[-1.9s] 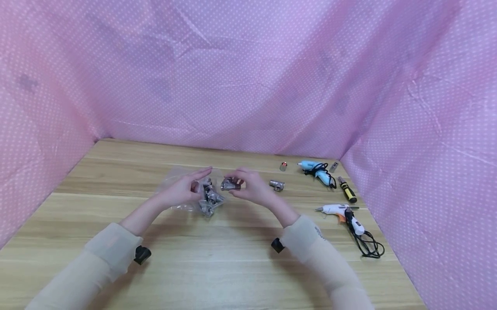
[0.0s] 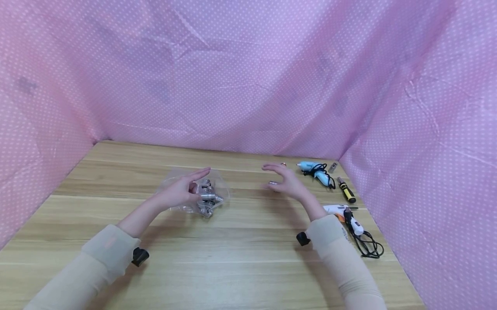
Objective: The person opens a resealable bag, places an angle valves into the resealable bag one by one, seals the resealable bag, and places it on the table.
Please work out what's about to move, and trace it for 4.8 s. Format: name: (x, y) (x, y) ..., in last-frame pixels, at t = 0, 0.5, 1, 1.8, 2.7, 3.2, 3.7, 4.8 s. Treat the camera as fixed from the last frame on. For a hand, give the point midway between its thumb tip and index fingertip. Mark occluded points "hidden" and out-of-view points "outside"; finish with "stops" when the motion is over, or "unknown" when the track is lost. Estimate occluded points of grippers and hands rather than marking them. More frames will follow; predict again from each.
clear resealable plastic bag: (199, 192) (199, 192) (198, 192) (199, 193) (198, 192) (198, 192) (198, 191) (217, 189)
silver metal angle valve: (273, 183) (273, 183) (276, 184) (267, 176) (220, 184) (216, 187) (213, 190) hidden
left hand: (202, 185) (203, 185) (201, 185) (203, 185) (203, 185) (201, 184) (202, 184) (210, 213)
right hand: (263, 178) (272, 184) (271, 186) (263, 179) (211, 184) (211, 188) (213, 176) (232, 165)

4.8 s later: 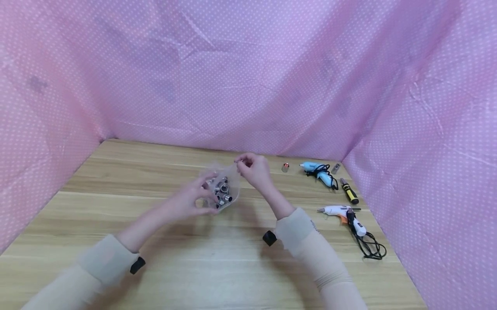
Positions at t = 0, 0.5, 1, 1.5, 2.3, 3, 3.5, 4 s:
clear resealable plastic bag: (221, 187) (227, 184) (239, 177) (248, 183) (248, 189) stops
left hand: (213, 210) (204, 196) (210, 154) (225, 148) (228, 158) (228, 161) (226, 160) (231, 161)
right hand: (235, 163) (252, 157) (273, 148) (282, 155) (233, 154) (234, 160) stops

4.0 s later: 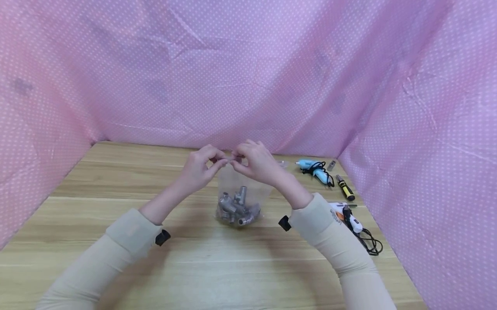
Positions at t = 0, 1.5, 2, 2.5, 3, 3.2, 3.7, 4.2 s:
left hand: (224, 162) (216, 158) (216, 158) (214, 157) (213, 158) (216, 168) (228, 201) (228, 204)
right hand: (230, 162) (268, 163) (277, 164) (281, 165) (280, 161) (280, 160) (282, 157) (285, 156)

